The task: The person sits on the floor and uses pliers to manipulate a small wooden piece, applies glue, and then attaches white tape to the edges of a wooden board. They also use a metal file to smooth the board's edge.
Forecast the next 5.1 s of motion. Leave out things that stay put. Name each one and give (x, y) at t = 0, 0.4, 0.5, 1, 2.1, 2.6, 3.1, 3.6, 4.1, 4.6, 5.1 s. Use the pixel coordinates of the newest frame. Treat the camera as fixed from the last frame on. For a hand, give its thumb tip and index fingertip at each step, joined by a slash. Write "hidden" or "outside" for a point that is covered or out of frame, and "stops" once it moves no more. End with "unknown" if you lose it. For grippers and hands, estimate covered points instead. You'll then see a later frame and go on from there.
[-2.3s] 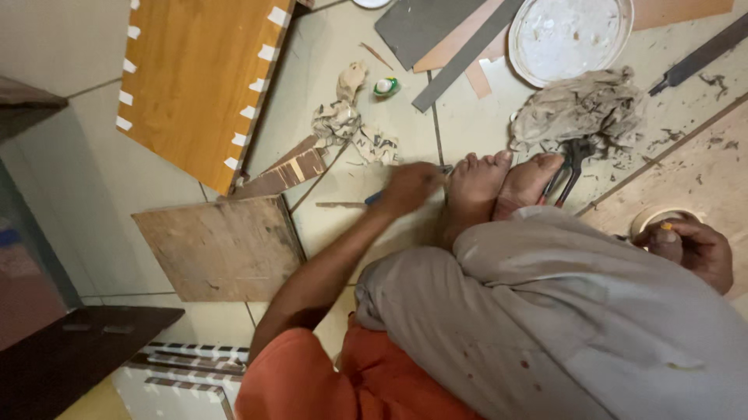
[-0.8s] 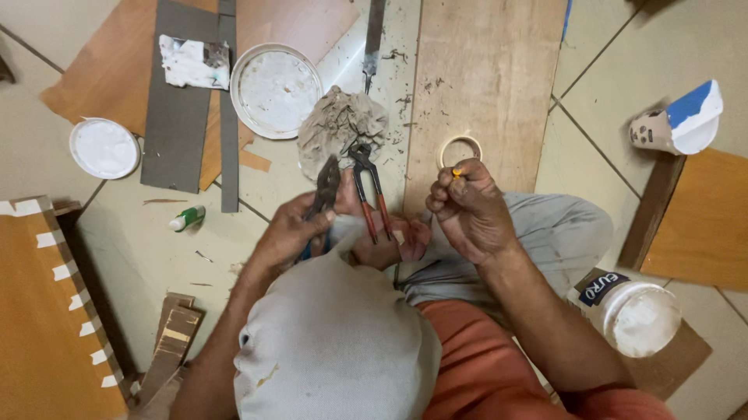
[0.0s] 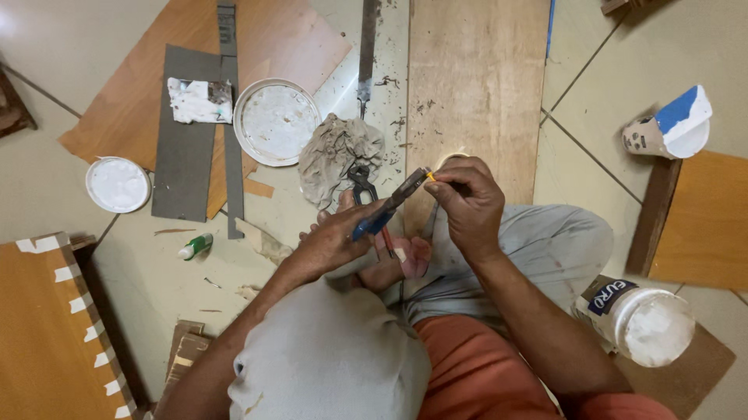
blue-handled pliers: (389, 207) (392, 211) (394, 214) (398, 214) (407, 192) (428, 187) (441, 190) (466, 209) (480, 224) (468, 214) (465, 217)
red-handled pincers: (368, 198) (368, 198) (368, 198) (368, 198) (368, 198) (368, 198) (368, 198) (388, 215) (388, 185) (400, 210) (403, 222)
small yellow pin: (431, 176) (432, 181) (435, 184) (440, 189) hidden (451, 155) (458, 169) (465, 184) (470, 198) (445, 189) (443, 192)
left hand: (366, 243)/(385, 199) (365, 243)/(391, 204) (366, 246)/(394, 206) (362, 241)/(387, 204) (392, 225)/(399, 192) (401, 239)/(395, 218) (365, 196)/(340, 189) (378, 230)/(377, 220) (376, 226)/(382, 214) (359, 267)/(376, 261) (358, 276)/(383, 263)
right hand: (428, 186)/(437, 178) (430, 193)/(438, 183) (433, 200)/(442, 189) (434, 204)/(442, 168) (387, 202)/(390, 182) (399, 196)/(413, 176) (419, 197)/(422, 186) (442, 228)/(448, 209) (459, 239)/(468, 218) (455, 243)/(465, 221) (454, 247)/(463, 219)

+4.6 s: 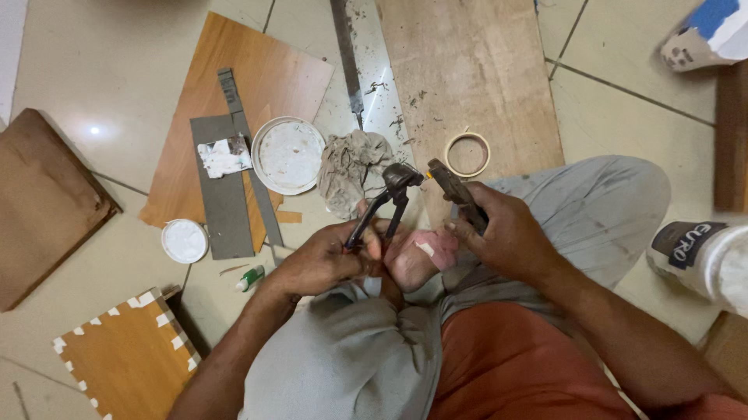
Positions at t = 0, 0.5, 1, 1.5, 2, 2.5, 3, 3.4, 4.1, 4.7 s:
blue-handled pliers: (457, 194) (453, 198) (454, 203) (452, 203) (453, 202) (455, 203) (458, 200) (449, 190) (447, 198) (463, 215)
red-handled pincers: (385, 208) (385, 220) (390, 227) (387, 225) (386, 224) (390, 226) (393, 207) (392, 182) (392, 179) (409, 186)
left hand: (361, 268)/(373, 260) (360, 277)/(381, 261) (366, 280)/(374, 273) (362, 281)/(373, 272) (362, 280)/(372, 272) (371, 275)/(385, 254) (403, 268)/(401, 258) (390, 230)/(379, 221) (365, 215)/(358, 207) (396, 232)/(382, 223)
right hand: (450, 226)/(457, 201) (449, 230)/(454, 200) (449, 234)/(454, 204) (445, 232)/(452, 208) (445, 233)/(454, 210) (447, 233)/(454, 208) (460, 220)/(467, 210) (446, 216)/(454, 208) (444, 228)/(449, 219) (470, 235)/(447, 214)

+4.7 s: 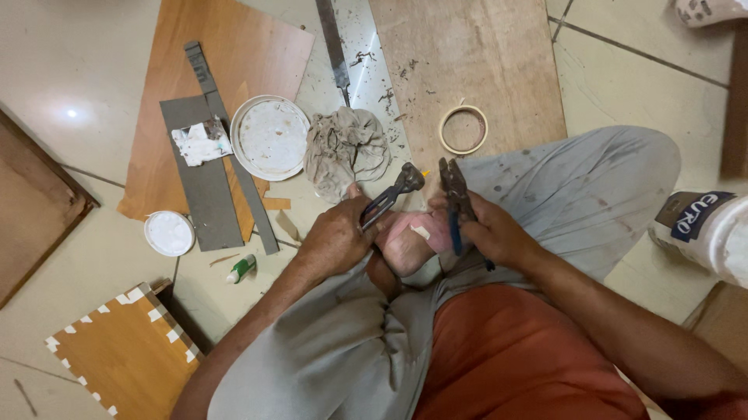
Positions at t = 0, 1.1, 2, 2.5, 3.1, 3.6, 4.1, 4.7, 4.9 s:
blue-handled pliers: (456, 201) (443, 188) (440, 189) (445, 190) (451, 183) stops
red-handled pincers: (390, 196) (396, 201) (395, 201) (397, 199) (401, 209) (411, 221) (417, 218) (388, 188) (381, 179)
small yellow pin: (425, 174) hidden hidden (428, 178) (432, 182) (449, 193) (453, 192) (444, 177) (449, 171)
left hand: (385, 223)/(370, 213) (390, 231)/(387, 216) (385, 221)/(371, 214) (389, 225)/(387, 216) (392, 240)/(399, 235) (393, 258)/(394, 262) (389, 250)/(400, 240) (369, 197)/(368, 155) (361, 196)/(355, 149)
right hand: (463, 223)/(439, 200) (439, 214)/(446, 177) (436, 209)/(443, 203) (439, 208)/(443, 204) (446, 192)/(452, 159) (456, 195)/(448, 186) (461, 196)/(460, 190) (448, 176)/(445, 178) (458, 169)/(453, 171)

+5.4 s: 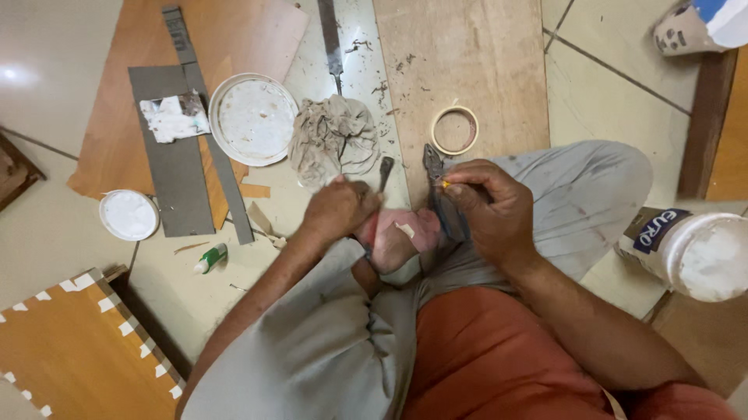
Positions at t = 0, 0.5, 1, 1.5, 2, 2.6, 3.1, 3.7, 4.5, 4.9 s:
red-handled pincers: (379, 196) (392, 173) stops
small yellow pin: (445, 183) (409, 173) (391, 167) (386, 173) (391, 169) (362, 162) hidden hidden (187, 264) (188, 256)
left hand: (379, 197)/(368, 195) (397, 189)/(398, 169) (383, 175)/(384, 165) (379, 175)/(378, 171) (380, 166)/(384, 165) (357, 165)/(361, 160) (256, 202)/(270, 203) (187, 266)/(184, 262) (184, 268)/(177, 262) (182, 261)/(179, 252)
right hand: (451, 189)/(452, 182) (421, 179)/(417, 170) (398, 172)/(396, 166) (391, 179)/(390, 176) (396, 174)/(392, 174) (362, 164)/(360, 165) (313, 228)/(292, 197) (349, 221)/(336, 202) (354, 216)/(344, 201) (355, 214)/(346, 201)

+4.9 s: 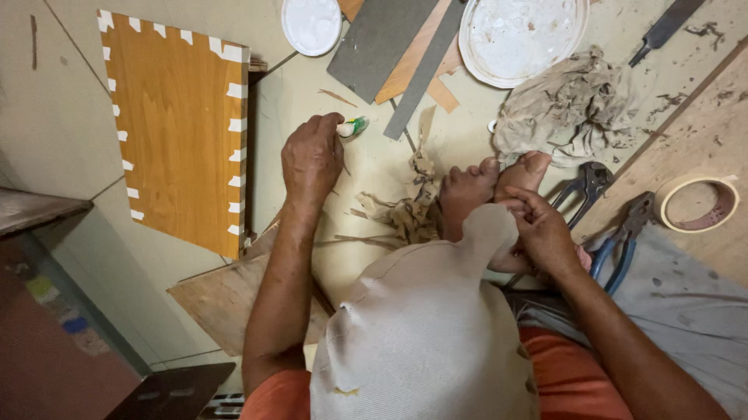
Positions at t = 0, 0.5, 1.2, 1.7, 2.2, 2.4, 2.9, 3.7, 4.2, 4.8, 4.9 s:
small yellow pin: (340, 130) (352, 123) (408, 153) (463, 182) (544, 267) (556, 284) (560, 316) (527, 292) (516, 204) (380, 166) (362, 161)
small green and white glue bottle: (352, 126) (352, 126) (415, 161) (476, 195) (539, 266) (544, 279) (543, 299) (502, 277) (524, 220) (452, 176) (402, 154)
left hand: (333, 131)/(338, 120) (341, 137)/(345, 120) (355, 137)/(356, 123) (450, 181)/(458, 148) (528, 264)/(558, 241) (542, 279)/(573, 260) (545, 310)/(569, 279) (511, 280)/(565, 256) (522, 248)/(526, 209) (455, 188)/(450, 180) (403, 165)/(403, 157)
right hand: (511, 214)/(509, 192) (506, 215)/(503, 190) (355, 140)/(348, 124) (479, 219)/(468, 175) (542, 296)/(540, 247) (547, 311)/(549, 259) (553, 339)/(539, 292) (509, 308)/(510, 259) (520, 245)/(560, 198) (457, 214)/(458, 172) (472, 223)/(477, 186)

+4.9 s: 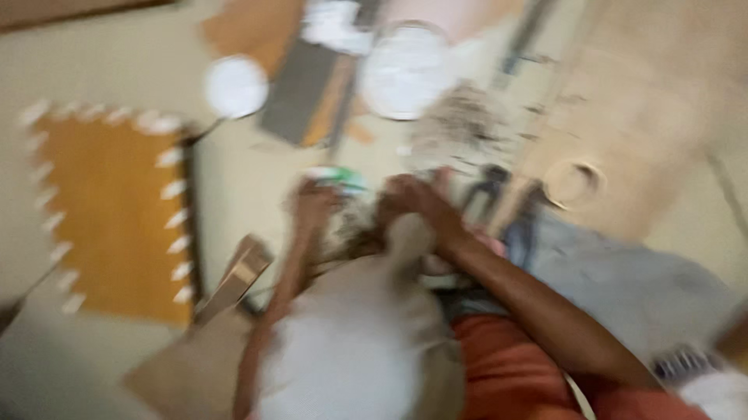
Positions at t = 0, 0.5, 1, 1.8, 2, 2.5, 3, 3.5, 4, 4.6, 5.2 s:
blue-handled pliers: (525, 228) (516, 234) (504, 232) (373, 167) (375, 194) (371, 177) (370, 183) (370, 188) (385, 204) stops
small yellow pin: (293, 184) (229, 182) hidden hidden hidden hidden hidden hidden hidden hidden hidden
small green and white glue bottle: (335, 178) (247, 174) stops
orange laminated wooden drawer panel: hidden hidden hidden hidden hidden hidden outside outside (686, 126) (664, 114) (669, 124)
left hand: (334, 185)/(334, 179) (244, 179)/(247, 179) (291, 200)/(289, 200) (394, 159)/(391, 160) (474, 243)/(471, 240) (454, 213)/(446, 209) (462, 203)/(451, 196) (431, 213)/(421, 199) (455, 116)/(461, 85) (574, 133)/(576, 88) (590, 113)/(583, 59)
right hand: (399, 220)/(395, 187) (517, 243)/(533, 220) (504, 232)/(537, 197) (484, 212)/(496, 188) (652, 167)/(653, 156) unknown

